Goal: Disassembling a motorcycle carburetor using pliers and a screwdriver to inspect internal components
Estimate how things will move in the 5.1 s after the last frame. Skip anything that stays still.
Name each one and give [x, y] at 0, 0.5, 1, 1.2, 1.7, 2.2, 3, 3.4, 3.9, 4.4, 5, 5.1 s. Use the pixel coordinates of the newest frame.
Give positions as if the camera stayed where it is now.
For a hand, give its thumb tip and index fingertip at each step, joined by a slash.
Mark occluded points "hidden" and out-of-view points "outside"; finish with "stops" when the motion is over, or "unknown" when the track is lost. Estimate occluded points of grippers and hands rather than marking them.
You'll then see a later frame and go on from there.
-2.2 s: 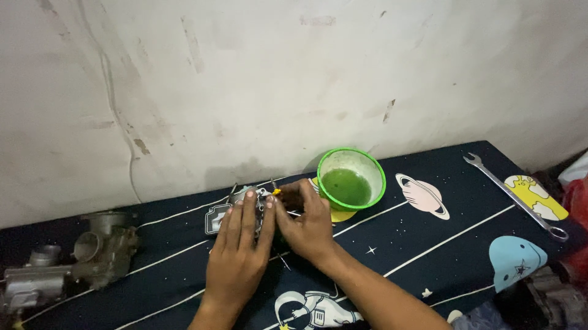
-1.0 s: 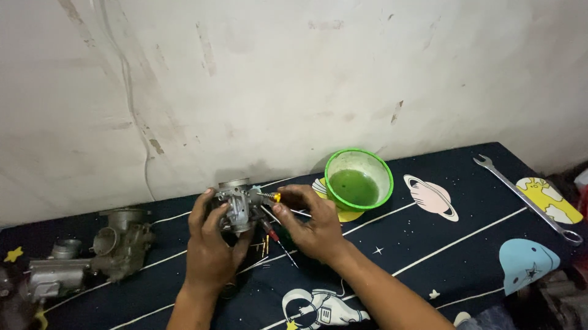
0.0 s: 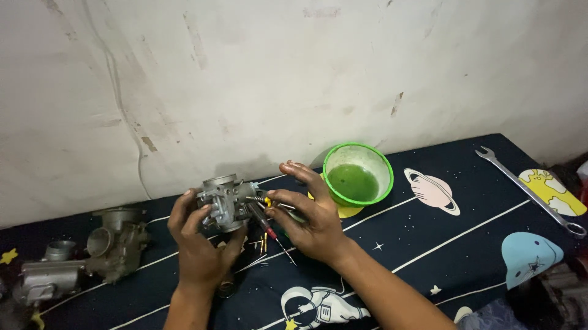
left hand: [242, 223]/[207, 208] [241, 225]/[209, 211] [245, 229]/[214, 212] [244, 226]/[217, 212] [247, 229]/[219, 214] [246, 231]/[220, 214] [246, 229]/[218, 215] [247, 231]/[219, 215] stops
right hand: [268, 209]/[270, 195] [267, 213]/[267, 199] [266, 214]/[266, 199] [266, 214]/[265, 198] [264, 213]/[264, 198] [266, 213]/[279, 200] [265, 214]/[272, 205] [270, 214]/[268, 205] [270, 213]/[268, 204] [266, 214]/[271, 202] [266, 217]/[269, 209] [265, 216]/[269, 209]

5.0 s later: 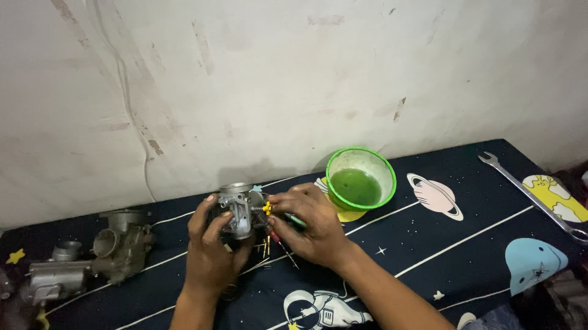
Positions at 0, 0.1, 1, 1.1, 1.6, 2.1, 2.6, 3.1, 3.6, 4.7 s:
left hand: [251, 232]/[227, 217] [251, 230]/[228, 217] [251, 229]/[227, 216] [252, 231]/[229, 217] [248, 231]/[226, 217] [251, 230]/[228, 217] [251, 231]/[228, 217] [250, 230]/[228, 218] [249, 231]/[228, 218] [253, 232]/[246, 206]
right hand: [270, 219]/[273, 212] [269, 218]/[274, 211] [268, 220]/[273, 212] [269, 220]/[273, 213] [272, 219]/[273, 207] [269, 221]/[273, 211] [276, 219]/[275, 198] [275, 216]/[265, 204] [272, 218]/[267, 200] [269, 220]/[269, 202]

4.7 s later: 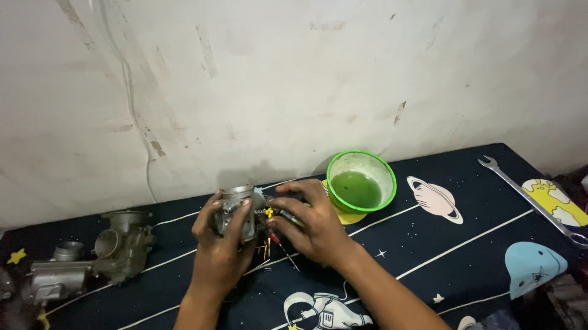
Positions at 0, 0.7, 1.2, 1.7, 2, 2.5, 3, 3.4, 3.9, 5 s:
silver carburetor body: [238, 214] [241, 217] [240, 219] [241, 218] [240, 218] [239, 219] [241, 223] stops
left hand: [255, 233]/[248, 206] [258, 238]/[234, 200] [257, 241]/[240, 205] [257, 238]/[237, 206] [256, 238]/[236, 202] [256, 239]/[236, 203] [260, 241]/[242, 208] [263, 244]/[245, 210] [260, 243]/[247, 230] [260, 240]/[245, 232]

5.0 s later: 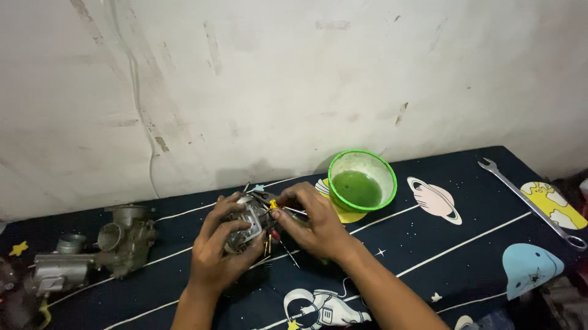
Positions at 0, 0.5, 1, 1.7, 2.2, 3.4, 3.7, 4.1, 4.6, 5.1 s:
silver carburetor body: [245, 223] [245, 221] [240, 220] [241, 223] [243, 238] [233, 240] stops
screw with yellow star knob: [273, 204] [273, 200] [275, 197] [275, 197] [274, 198] [271, 202] [270, 203] [270, 204] [263, 212] [257, 219]
left hand: [263, 236]/[249, 227] [261, 237]/[247, 227] [253, 230]/[237, 214] [245, 231]/[230, 207] [247, 259]/[225, 237] [232, 262]/[214, 231] [230, 259]/[217, 228] [231, 254]/[220, 220] [249, 228]/[248, 206] [257, 228]/[261, 215]
right hand: [277, 212]/[282, 204] [277, 208]/[280, 202] [279, 204]/[282, 199] [278, 203]/[282, 198] [278, 203]/[282, 200] [275, 206]/[278, 200] [274, 208]/[277, 204] [273, 209]/[277, 205] [269, 218]/[271, 209] [264, 222]/[262, 215]

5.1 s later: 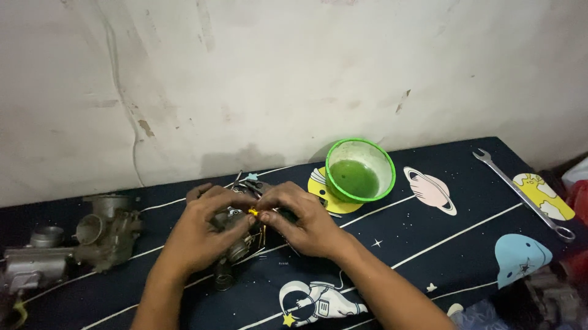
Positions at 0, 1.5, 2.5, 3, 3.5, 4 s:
screw with yellow star knob: [254, 212] [242, 201] [244, 202] [248, 205] [255, 209] [253, 207]
left hand: [254, 222]/[258, 208] [242, 209]/[240, 203] [241, 211]/[241, 203] [249, 216]/[245, 208] [253, 226]/[252, 213] [256, 224]/[250, 210]
right hand: [262, 216]/[259, 209] [267, 249]/[265, 242] [259, 225]/[261, 217] [258, 222]/[260, 215] [260, 217]/[259, 212] [261, 215]/[259, 209]

